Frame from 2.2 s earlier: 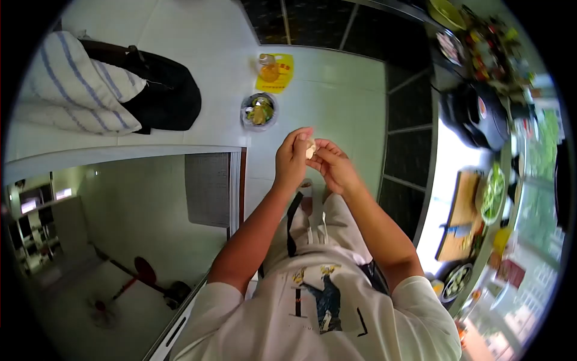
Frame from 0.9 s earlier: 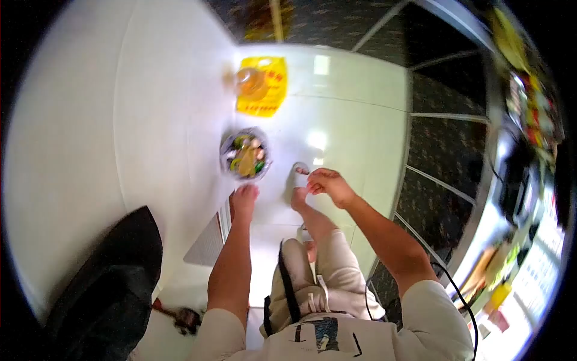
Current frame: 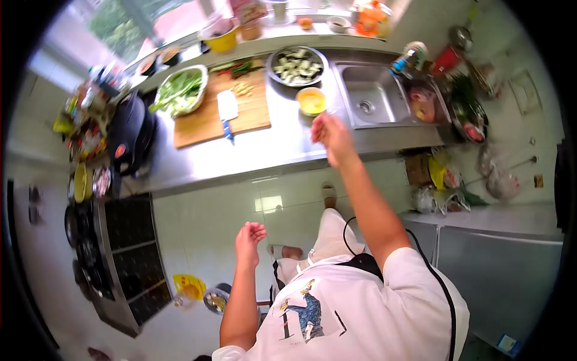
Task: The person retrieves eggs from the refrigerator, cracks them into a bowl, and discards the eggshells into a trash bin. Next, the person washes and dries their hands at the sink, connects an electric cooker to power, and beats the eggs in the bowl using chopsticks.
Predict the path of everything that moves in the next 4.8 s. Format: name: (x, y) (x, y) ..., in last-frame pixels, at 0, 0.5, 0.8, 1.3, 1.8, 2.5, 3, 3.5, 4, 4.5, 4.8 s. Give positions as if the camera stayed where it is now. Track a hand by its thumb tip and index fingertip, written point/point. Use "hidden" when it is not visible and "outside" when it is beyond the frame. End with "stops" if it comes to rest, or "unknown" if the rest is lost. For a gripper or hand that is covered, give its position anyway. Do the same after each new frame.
left hand: (246, 224)/(255, 226) (361, 121)/(365, 126) (373, 98)/(376, 103) (381, 82)/(380, 86) (370, 88)/(363, 92) (373, 82)/(379, 87) (372, 86)/(379, 89) (380, 87)/(376, 90) (370, 83)/(376, 85) (374, 84)/(375, 90) (376, 91)/(376, 95)
right hand: (325, 116)/(319, 123) (418, 75)/(418, 78) (409, 69)/(409, 70) (388, 83)/(378, 87) (381, 77)/(369, 85) (374, 76)/(377, 85) (373, 90)/(373, 92) (371, 87)/(369, 91) (376, 83)/(375, 83) (410, 78)/(409, 79) (411, 88)/(411, 90)

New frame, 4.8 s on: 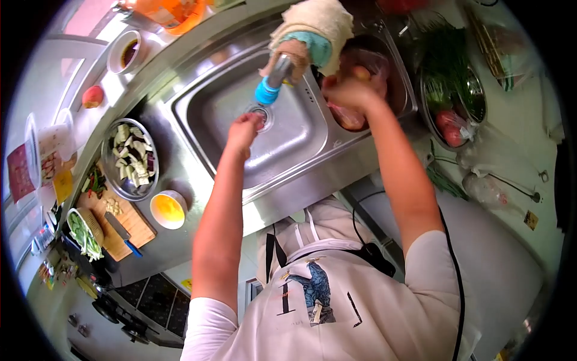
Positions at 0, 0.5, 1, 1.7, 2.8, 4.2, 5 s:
cream and teal cloths: (316, 29) (316, 29) (316, 29) (325, 29) (396, 23) stops
brown cloth: (290, 54) (290, 54) (290, 54) (299, 55) (301, 43) (317, 288) (281, 116)
left hand: (257, 114)/(260, 115) (255, 151)/(246, 135) (262, 151)/(247, 125) (305, 50)/(290, 42) (278, 20)/(278, 17) unknown
right hand: (324, 93)/(327, 91) (270, 142)/(266, 128) (286, 125)/(291, 114) (355, 14)/(347, 14) (401, 34)/(397, 27) outside (235, 181)/(220, 124)

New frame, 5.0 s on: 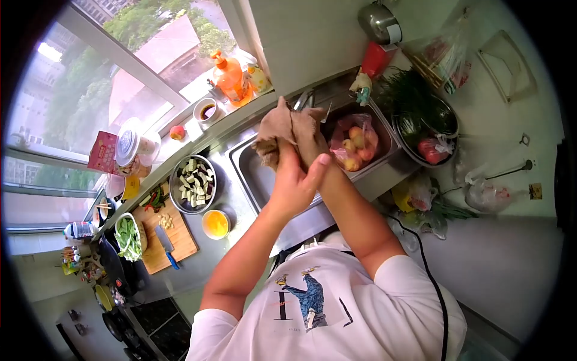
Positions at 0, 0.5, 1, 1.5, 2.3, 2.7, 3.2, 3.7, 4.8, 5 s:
brown cloth: (287, 131) (286, 149) (300, 176) (299, 174) (309, 193) (310, 166) (303, 81) (297, 114) stops
left hand: (327, 156)/(298, 119) (279, 110)/(276, 94) (301, 162)/(287, 164) (275, 164)/(301, 168) (291, 191)/(269, 163) (283, 170)/(284, 168) (297, 125)/(296, 117) (283, 238)/(278, 235) (234, 336)/(238, 336) (222, 335)/(226, 335)
right hand: (269, 130)/(266, 117) (265, 146)/(269, 130) (270, 172)/(272, 164) (276, 185)/(279, 196) (317, 189)/(304, 187) (315, 132)/(305, 128) (342, 106)/(335, 94) (307, 178)/(304, 170) (148, 278)/(152, 278) (114, 231)/(116, 226)

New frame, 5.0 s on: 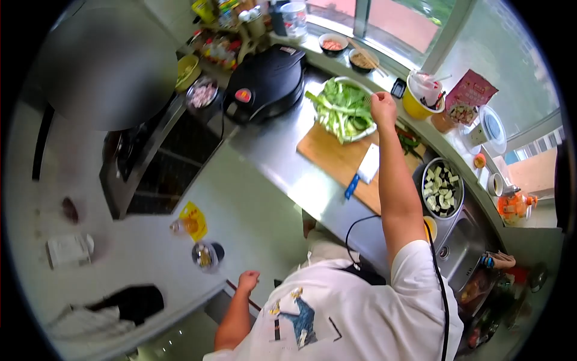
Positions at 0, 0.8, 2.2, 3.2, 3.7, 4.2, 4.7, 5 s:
pair of wooden chopsticks: (368, 57) (369, 54) (200, 57) (206, 53) (209, 40) (210, 35) stops
black power plug with cord: hidden hidden (218, 91) (202, 10) (220, 3) (221, 2) (224, 1) hidden
left hand: (260, 270)/(259, 272) (244, 176)/(243, 176) (206, 81)/(216, 85) (201, 12)/(201, 11) (221, 4)/(218, 4) (222, 3)/(219, 3) (224, 1)/(221, 2) (195, 15)/(198, 16)
right hand: (374, 94)/(376, 95) (384, 75)/(389, 82) (211, 89)/(210, 98) (211, 81)/(209, 88) (208, 65)/(210, 66) (206, 59)/(208, 62) stops

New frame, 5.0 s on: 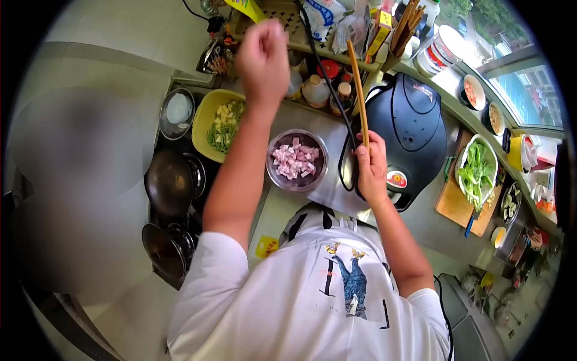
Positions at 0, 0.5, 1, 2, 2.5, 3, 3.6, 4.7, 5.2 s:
pair of wooden chopsticks: (359, 97) (403, 125) (455, 190) (473, 300) (501, 270) (503, 254) (508, 267) (509, 277) (508, 276)
small white bowl of eggs: (499, 237) (499, 237) (499, 237) (499, 237) (499, 237) (498, 236) (505, 251) (507, 258) (508, 258)
left hand: (278, 30)/(280, 32) (285, 181)/(290, 188) (299, 199)/(301, 202) (478, 294)/(472, 298) (492, 246)/(487, 243) (493, 233)/(490, 229) (500, 247)/(498, 241) (503, 253)/(501, 247) (505, 253)/(502, 247)
right hand: (361, 148)/(358, 150) (393, 179)/(389, 177) (440, 232)/(430, 235) (475, 306)/(472, 301) (503, 272)/(501, 271) (505, 253)/(502, 253) (511, 266)/(508, 265) (512, 277)/(509, 276) (510, 277)/(507, 276)

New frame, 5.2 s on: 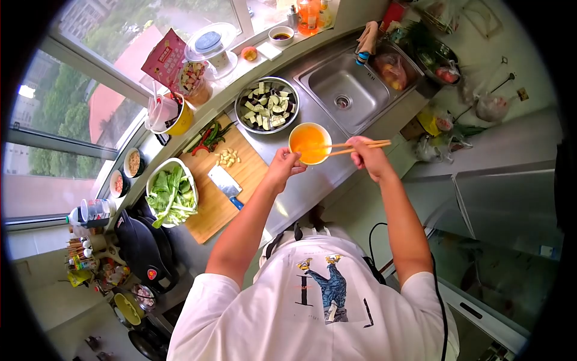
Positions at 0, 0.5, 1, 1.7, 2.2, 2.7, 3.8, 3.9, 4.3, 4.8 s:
pair of wooden chopsticks: (348, 147) (349, 145) (353, 139) (346, 146) (354, 139) (340, 149) (340, 139) (332, 147) (334, 140) (338, 143)
small white bowl of eggs: (310, 143) (310, 143) (313, 146) (310, 144) (308, 144) (306, 146) (299, 150) stops
left hand: (298, 151)/(295, 149) (299, 152)/(295, 151) (301, 153)/(298, 152) (298, 152)/(295, 150) (297, 151)/(294, 149) (293, 153)/(291, 152) (287, 157)/(286, 155) stops
right hand: (354, 139)/(349, 147) (358, 135)/(352, 141) (353, 136)/(348, 142) (350, 138)/(345, 146) (360, 132)/(354, 139) (345, 139)/(342, 145) (342, 132)/(339, 138) (336, 136)/(334, 144) stops

